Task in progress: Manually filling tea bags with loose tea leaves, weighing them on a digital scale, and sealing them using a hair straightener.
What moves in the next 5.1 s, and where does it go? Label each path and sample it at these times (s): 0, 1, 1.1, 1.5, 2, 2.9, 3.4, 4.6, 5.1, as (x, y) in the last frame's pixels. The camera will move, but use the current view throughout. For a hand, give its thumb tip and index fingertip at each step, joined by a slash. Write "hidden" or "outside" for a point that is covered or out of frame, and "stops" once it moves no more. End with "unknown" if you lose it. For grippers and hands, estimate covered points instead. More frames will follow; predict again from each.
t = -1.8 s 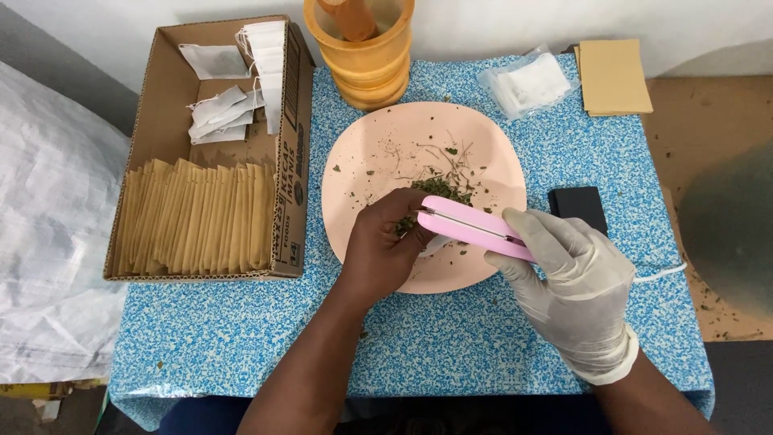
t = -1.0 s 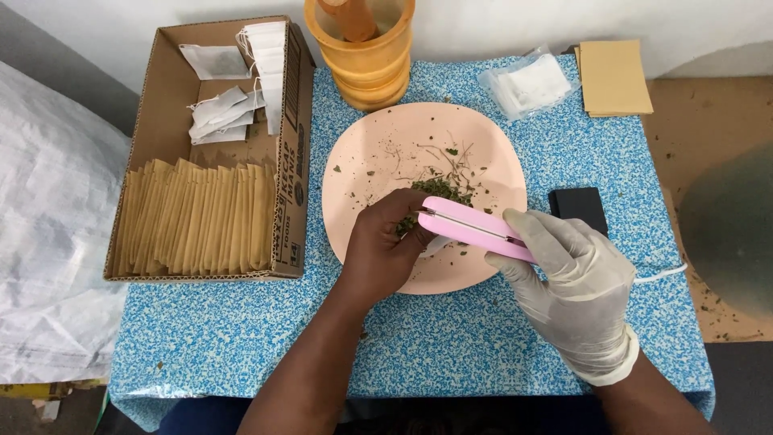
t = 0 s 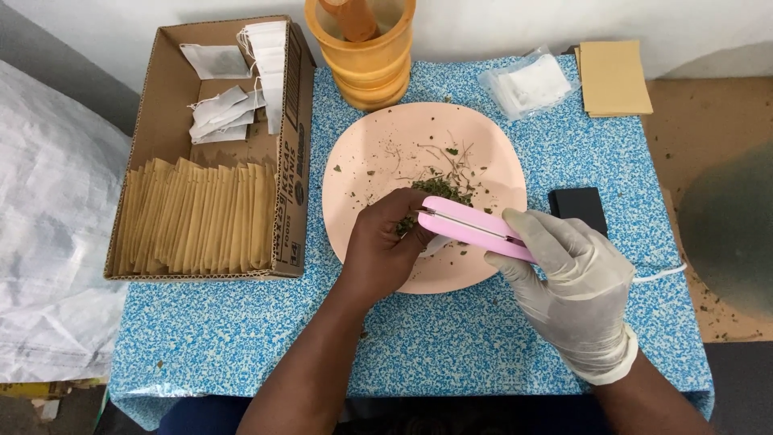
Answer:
pink hair straightener: (498, 233) (498, 234) (498, 234) (618, 163) (628, 153) (599, 156) stops
brown paper envelope: (449, 219) (450, 218) (449, 218) (452, 216) (442, 214) (433, 203) (437, 219) (176, 165) (81, 204)
left hand: (435, 221)/(444, 205) (436, 222)/(445, 205) (433, 222)/(443, 207) (432, 214)/(434, 204) (427, 211)/(400, 228) (420, 196)/(415, 184) (404, 192)/(397, 181) (143, 197)/(111, 180) (71, 245)/(43, 239)
right hand: (485, 248)/(511, 213) (486, 248)/(511, 214) (486, 247)/(510, 211) (597, 174)/(631, 129) (610, 171)/(641, 141) (454, 238)/(475, 195) (467, 242)/(473, 205) (475, 232)/(489, 189) (472, 250)/(489, 197)

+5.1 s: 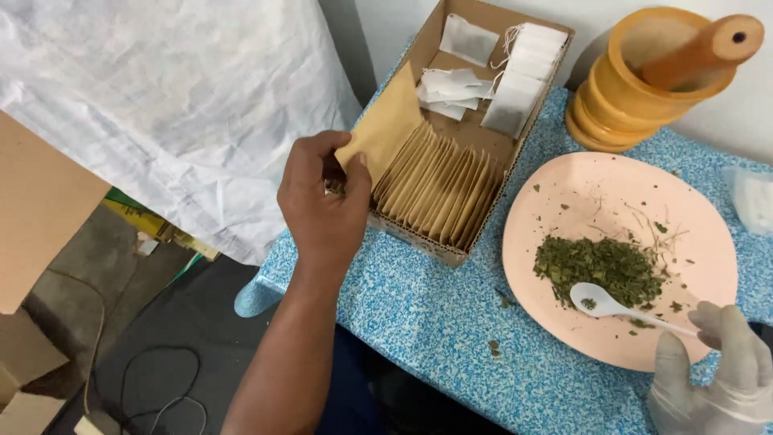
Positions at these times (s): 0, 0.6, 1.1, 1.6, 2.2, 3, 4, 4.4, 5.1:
brown paper envelope: (384, 127) (397, 126) (402, 128) (405, 131) (415, 139) hidden hidden hidden hidden
left hand: (354, 155)/(347, 141) (375, 156)/(369, 144) (378, 157)/(372, 142) (380, 156)/(376, 139) (391, 151)/(388, 116) (492, 160)/(485, 124) (462, 152)/(421, 159) (459, 149)/(435, 143) (438, 129)/(412, 140)
right hand: (666, 339)/(738, 305) (666, 340)/(735, 301) (666, 340)/(732, 304) (664, 341)/(732, 305) (658, 339)/(712, 305) (669, 343)/(723, 315) (671, 338)/(703, 312) (671, 336)/(702, 312) (372, 302)/(367, 268)

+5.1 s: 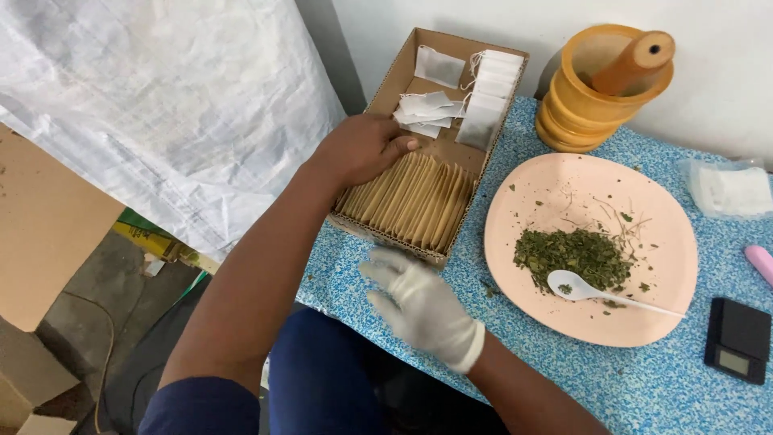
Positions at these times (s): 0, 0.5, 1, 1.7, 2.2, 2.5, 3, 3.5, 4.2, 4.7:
left hand: (417, 139)/(396, 150) (419, 140)/(397, 151) (426, 148)/(412, 135) (467, 166)/(455, 161) (476, 169)/(467, 153) (487, 171)/(474, 150) (422, 140)/(413, 116) (423, 147)/(416, 125) (467, 168)/(459, 133) (477, 184)/(468, 143)
right hand: (366, 291)/(360, 264) (372, 279)/(357, 251) (372, 275)/(357, 246) (374, 271)/(364, 228) (371, 270)/(365, 230) (365, 272)/(355, 243) (369, 276)/(360, 238) (367, 272)/(360, 234) (368, 273)/(358, 241) (368, 276)/(362, 236)

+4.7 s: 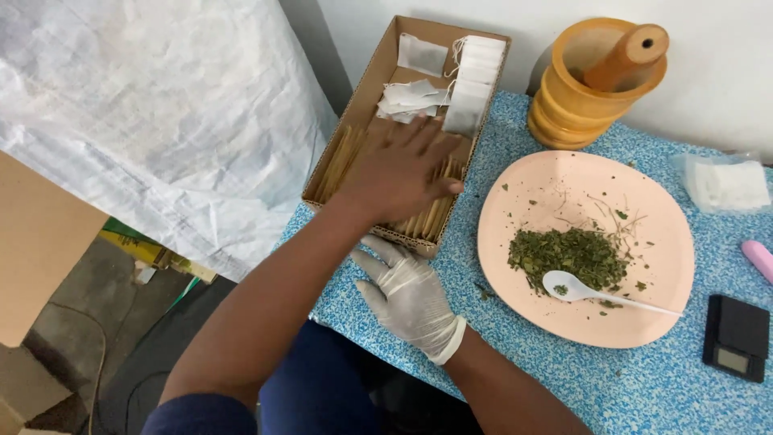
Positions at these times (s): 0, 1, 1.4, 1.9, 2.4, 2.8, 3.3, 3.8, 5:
white filled tea bag: hidden hidden hidden hidden hidden (427, 90) (431, 81) (435, 43) (594, 181)
left hand: (469, 186)/(459, 143) (461, 183)/(452, 141) (538, 184)/(534, 124) (575, 225)/(587, 184) (449, 67)/(450, 48) (419, 91)/(430, 77) (415, 85)/(421, 87) (426, 33)/(437, 26) (586, 180)/(578, 134)
right hand: (360, 282)/(352, 241) (362, 282)/(354, 243) (434, 297)/(426, 266) (593, 269)/(613, 230) (538, 223)/(539, 200) (556, 231)/(562, 206) (558, 233)/(561, 206) (567, 223)/(575, 200) (594, 209)/(603, 193)

